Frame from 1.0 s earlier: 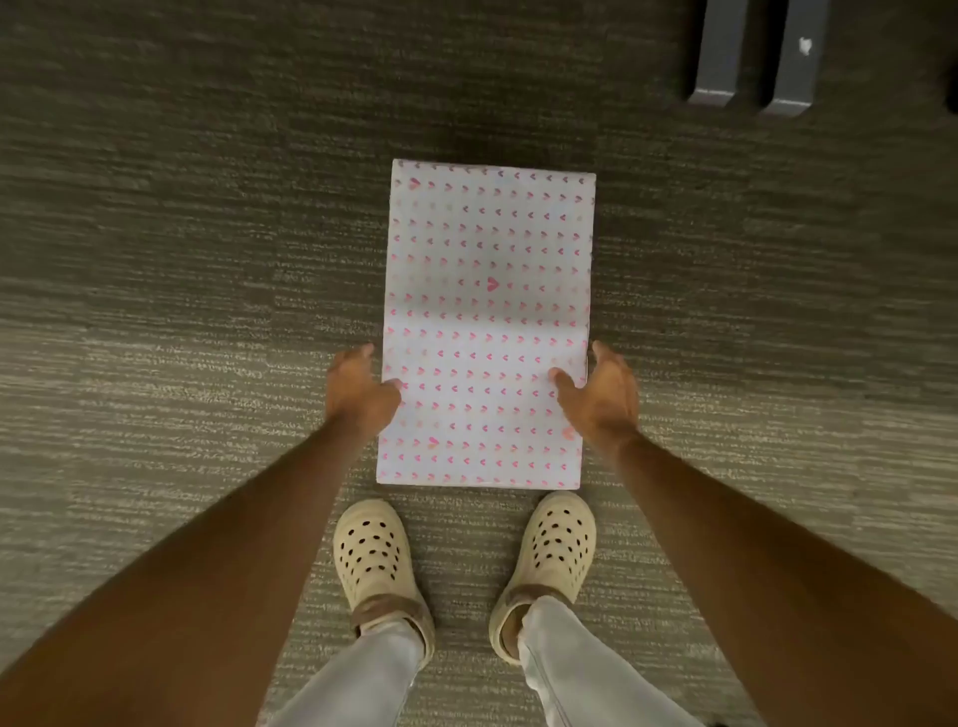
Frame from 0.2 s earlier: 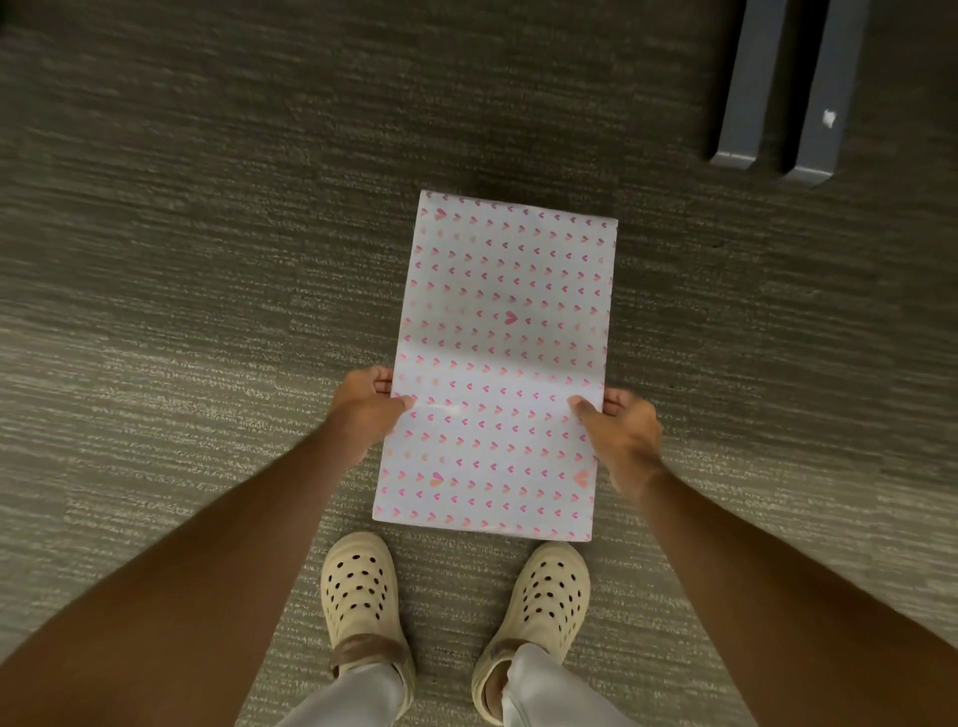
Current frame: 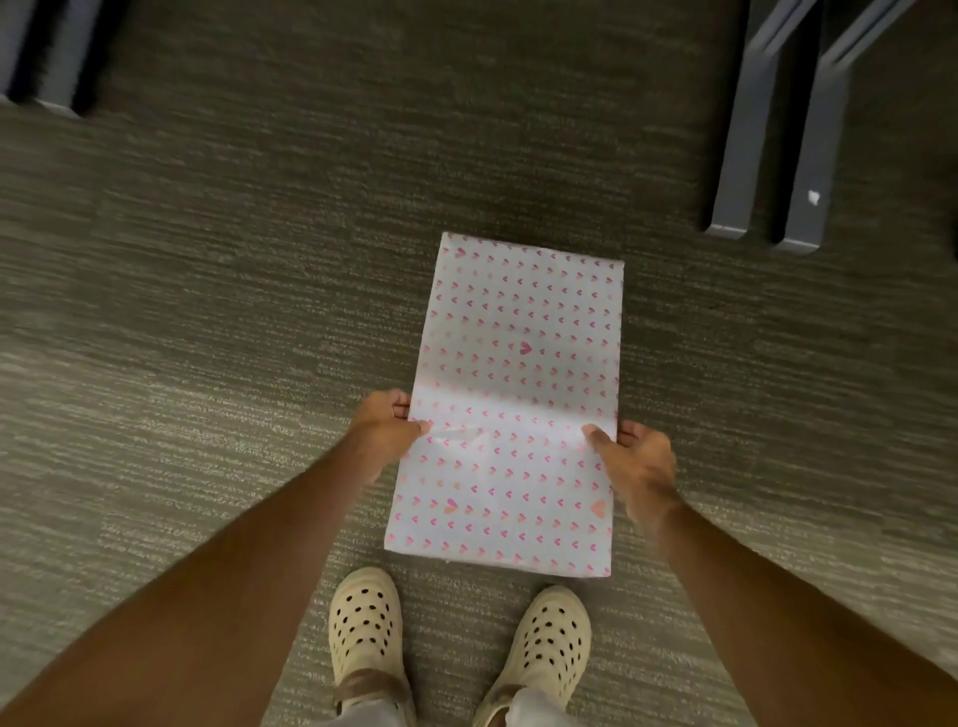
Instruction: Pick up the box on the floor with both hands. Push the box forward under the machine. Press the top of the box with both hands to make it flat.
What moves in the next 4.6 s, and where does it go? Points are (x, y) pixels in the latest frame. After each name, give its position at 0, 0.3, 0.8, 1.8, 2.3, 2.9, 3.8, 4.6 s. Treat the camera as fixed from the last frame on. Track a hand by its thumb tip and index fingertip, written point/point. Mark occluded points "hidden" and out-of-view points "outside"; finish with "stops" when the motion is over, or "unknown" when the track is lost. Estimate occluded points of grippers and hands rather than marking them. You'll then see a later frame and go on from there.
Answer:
white box with pink heart pattern: (512, 397) (529, 320) (541, 184) (581, 106) stops
left hand: (428, 425)/(423, 411) (438, 333)/(433, 322) (456, 196)/(454, 196) (508, 115)/(506, 110) (514, 113)/(499, 106) (570, 61)/outside (568, 74)/outside (512, 110)/(501, 94)
right hand: (588, 424)/(601, 425) (606, 344)/(615, 347) (616, 198)/(627, 207) (640, 112)/(651, 123) (642, 101)/(663, 110) (604, 64)/outside (610, 71)/outside (633, 124)/(652, 117)

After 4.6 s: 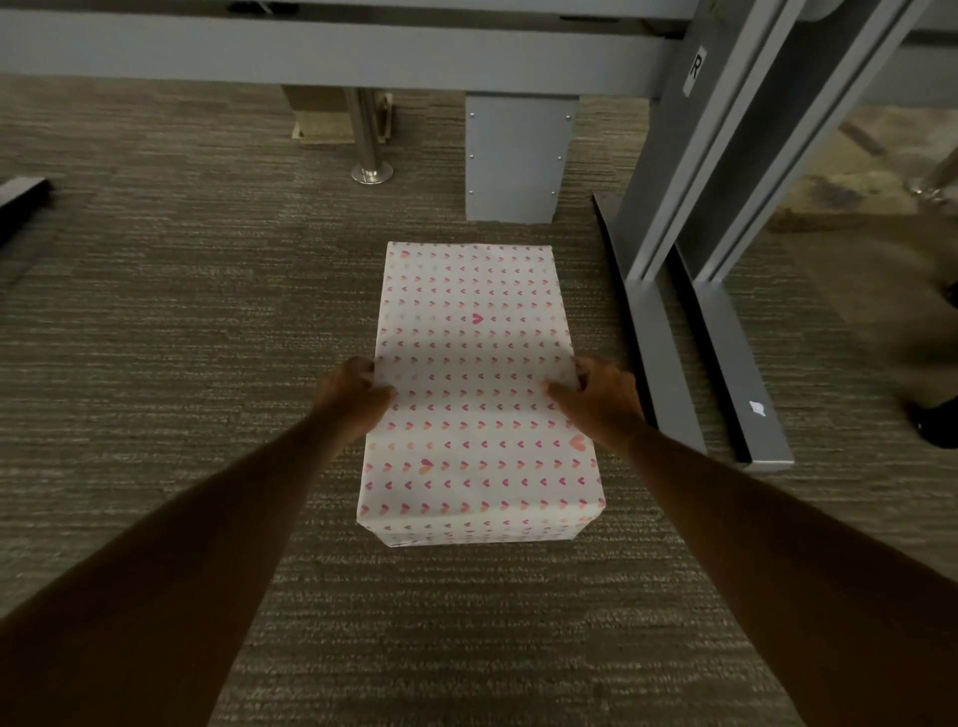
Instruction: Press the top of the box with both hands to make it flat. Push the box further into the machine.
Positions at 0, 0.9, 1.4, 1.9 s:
white box with pink heart pattern: (476, 381) (534, 343) (570, 330) (577, 331)
right hand: (544, 381)/(562, 366) (595, 341)/(606, 344) (627, 322)/(642, 327) (634, 322)/(661, 314)

